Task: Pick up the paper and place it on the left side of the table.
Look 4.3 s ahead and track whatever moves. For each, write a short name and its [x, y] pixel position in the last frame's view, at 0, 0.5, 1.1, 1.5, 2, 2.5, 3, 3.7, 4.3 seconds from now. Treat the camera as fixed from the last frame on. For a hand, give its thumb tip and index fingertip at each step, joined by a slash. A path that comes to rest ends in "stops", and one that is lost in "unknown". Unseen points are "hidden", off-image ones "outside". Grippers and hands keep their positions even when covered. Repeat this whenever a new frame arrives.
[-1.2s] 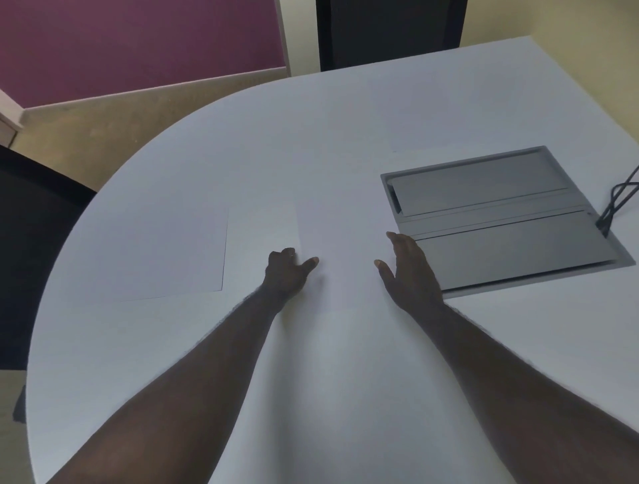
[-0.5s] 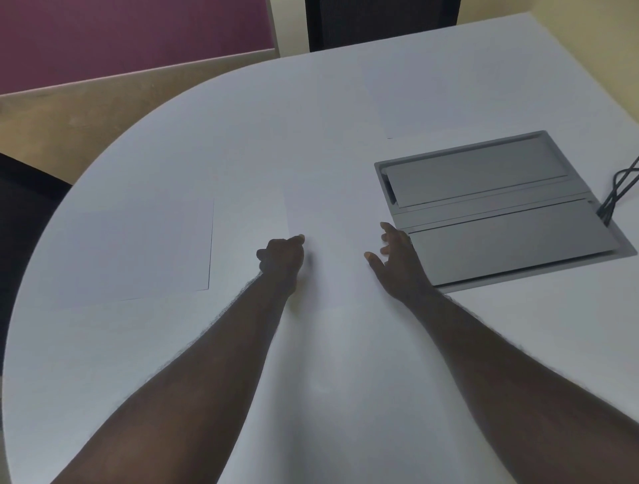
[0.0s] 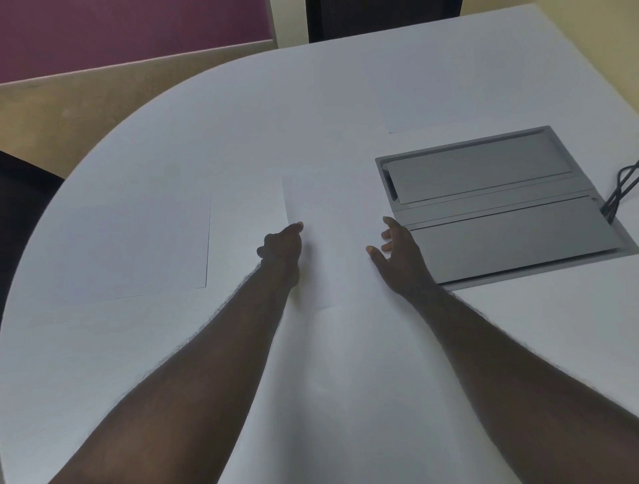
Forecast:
white sheet of paper: [340, 234] [344, 226] [332, 227] [340, 218] [351, 362] hidden hidden hidden outside
left hand: [299, 225]/[287, 234] [297, 229]/[301, 228] [274, 232]/[277, 233] [253, 235]/[260, 244] [124, 422]/[156, 432] unknown
right hand: [370, 248]/[384, 221] [385, 224]/[394, 218] [385, 211]/[388, 225] [418, 196]/[413, 215] [576, 319]/[534, 325] unknown

